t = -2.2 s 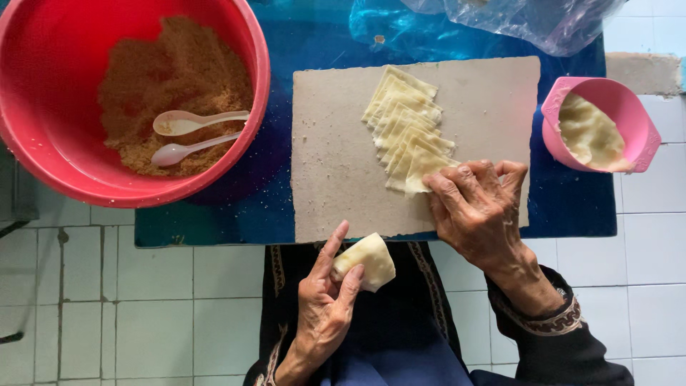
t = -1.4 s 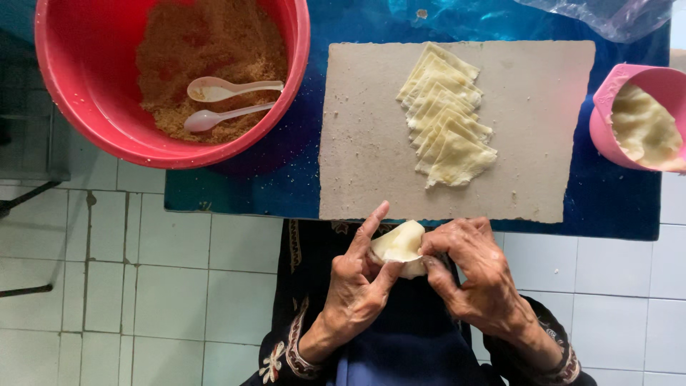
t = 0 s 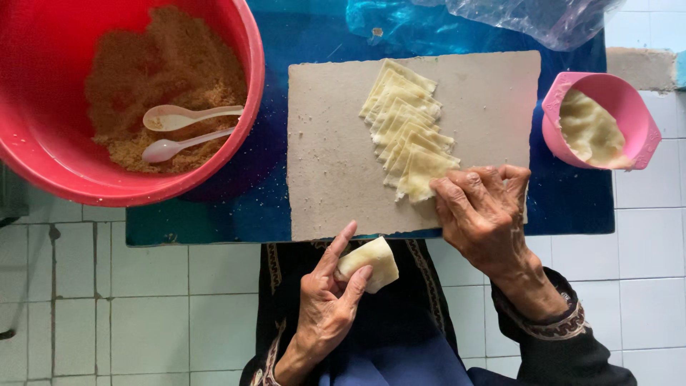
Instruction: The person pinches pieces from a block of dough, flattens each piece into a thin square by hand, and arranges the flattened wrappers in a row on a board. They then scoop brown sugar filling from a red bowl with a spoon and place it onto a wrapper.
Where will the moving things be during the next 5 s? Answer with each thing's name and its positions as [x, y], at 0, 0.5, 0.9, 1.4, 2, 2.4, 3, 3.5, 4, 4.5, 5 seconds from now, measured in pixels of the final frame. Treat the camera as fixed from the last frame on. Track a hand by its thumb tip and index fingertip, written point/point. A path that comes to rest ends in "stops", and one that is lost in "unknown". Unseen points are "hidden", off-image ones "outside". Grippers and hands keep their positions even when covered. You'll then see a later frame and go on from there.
stack of thin dough wrappers: [370, 264] [372, 256] [376, 247] [383, 253] [387, 267] [372, 262] [372, 261] [380, 248] [387, 254] [392, 265] [368, 273]
thin square dough wrapper: hidden hidden hidden hidden [419, 247] [484, 189] [426, 192] [433, 190] stops
left hand: [370, 272]/[351, 225] [375, 283]/[348, 222] [375, 274]/[357, 218] [372, 280]/[359, 218] [376, 274]/[365, 223] [356, 270]/[352, 227] [357, 270]/[351, 227] [374, 276]/[354, 219] [392, 279]/[365, 221] [377, 274]/[366, 230] [359, 279]/[349, 238]
right hand: [441, 189]/[436, 184] [424, 207]/[435, 188] [389, 277]/[389, 258] [395, 271]/[400, 260] [439, 256]/[430, 245] [493, 203]/[498, 189] [437, 209]/[435, 199] [391, 280]/[393, 262] [405, 274]/[407, 263] [425, 277]/[419, 262] [434, 280]/[413, 274]

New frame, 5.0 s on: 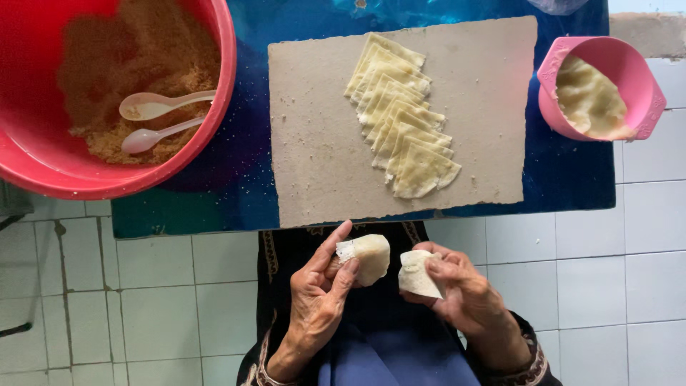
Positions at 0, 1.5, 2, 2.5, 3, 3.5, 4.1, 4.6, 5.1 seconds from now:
stack of thin dough wrappers: [366, 257] [353, 253] [363, 246] [388, 239] [395, 254] [398, 263] [429, 196] [430, 189] [439, 187]
thin square dough wrapper: [419, 273] [427, 182] [433, 184] [435, 182] [435, 182] [435, 182] hidden hidden hidden
left hand: [356, 263]/[346, 223] [344, 260]/[336, 225] [353, 261]/[341, 217] [376, 282]/[348, 213] [385, 276]/[366, 220] [393, 274]/[380, 236] [413, 219]/[414, 196] [414, 218]/[415, 201] [351, 123]/[333, 89]
right hand: [433, 262]/[412, 257] [441, 188]/[432, 177] [420, 221]/[440, 186] [385, 262]/[396, 250] [409, 271]/[416, 241] [417, 272]/[419, 260] [430, 186]/[435, 179] [428, 179]/[436, 165] [470, 152]/[467, 138]

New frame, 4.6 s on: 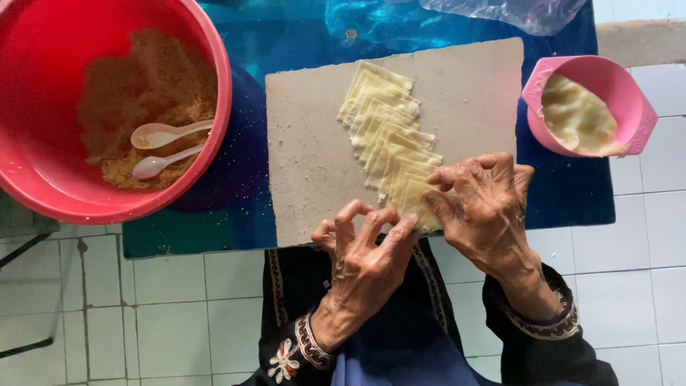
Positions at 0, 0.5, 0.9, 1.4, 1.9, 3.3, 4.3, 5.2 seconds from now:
left hand: [414, 234]/[414, 217] [349, 143]/[331, 111] [146, 215]/[94, 239] [351, 214]/[324, 193] [363, 175]/[340, 138] [399, 195]/[377, 131] [409, 197]/[382, 173] [402, 177]/[373, 111]
right hand: [427, 194]/[433, 181] [463, 169]/[458, 156] [323, 175]/[298, 167] [547, 137]/[560, 110] [499, 149]/[522, 130] [438, 181]/[437, 167] [399, 164]/[416, 115] [384, 128]/[406, 72]

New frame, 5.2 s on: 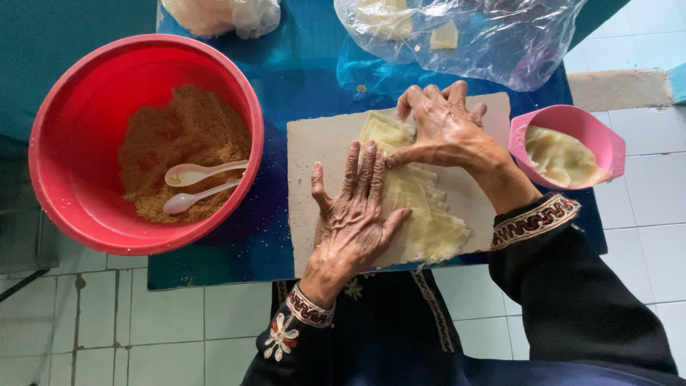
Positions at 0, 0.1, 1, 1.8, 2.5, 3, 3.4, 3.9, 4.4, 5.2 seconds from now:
right hand: [388, 166]/[406, 117] [386, 162]/[405, 113] [395, 121]/[407, 80] [397, 123]/[402, 114] [393, 138]/[399, 130] [391, 132]/[396, 124] [385, 138]/[394, 93] [389, 107]/[407, 65] [386, 151]/[396, 93] [418, 162]/[426, 124]

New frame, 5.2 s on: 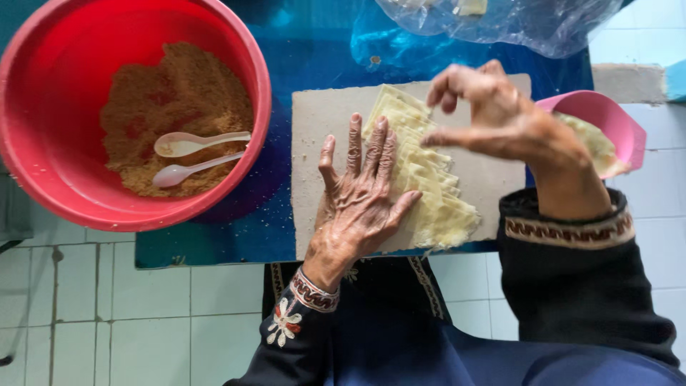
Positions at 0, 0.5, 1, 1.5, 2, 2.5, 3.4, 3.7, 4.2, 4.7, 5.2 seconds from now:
left hand: [416, 193]/[388, 132] [418, 215]/[384, 130] [412, 209]/[380, 126] [414, 209]/[374, 120] [413, 209]/[375, 121] [412, 209]/[374, 123] [411, 211]/[376, 124] [406, 211]/[377, 122] [425, 227]/[375, 122] stops
right hand: [424, 144]/[434, 105] [414, 200]/[428, 141] [400, 166]/[419, 102] [385, 127]/[411, 64] [405, 101]/[427, 58] [430, 199]/[435, 127] [409, 124]/[433, 73] [431, 213]/[439, 156] [402, 186]/[417, 126] [431, 172]/[447, 115] [419, 190]/[434, 130]

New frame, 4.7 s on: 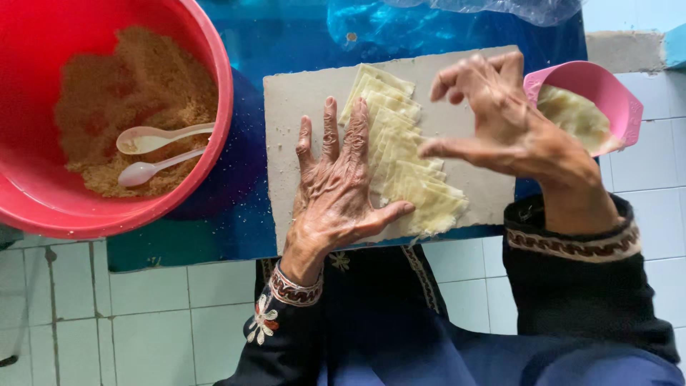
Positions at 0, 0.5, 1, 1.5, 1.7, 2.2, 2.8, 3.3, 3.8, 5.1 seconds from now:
left hand: [413, 213]/[357, 105] [412, 213]/[358, 104] [414, 213]/[359, 106] [413, 215]/[358, 109] [416, 212]/[364, 112] [417, 215]/[364, 117] [419, 212]/[366, 113] [417, 211]/[361, 107] [406, 209]/[351, 106] [417, 211]/[366, 105]
right hand: [420, 155]/[435, 94] [408, 175]/[421, 110] [393, 123]/[407, 60] [384, 79]/[399, 29] [381, 109]/[395, 55] [369, 78]/[386, 20] [416, 88]/[379, 80] [424, 91]/[410, 80] [544, 172]/[556, 141] [408, 106]/[372, 94]

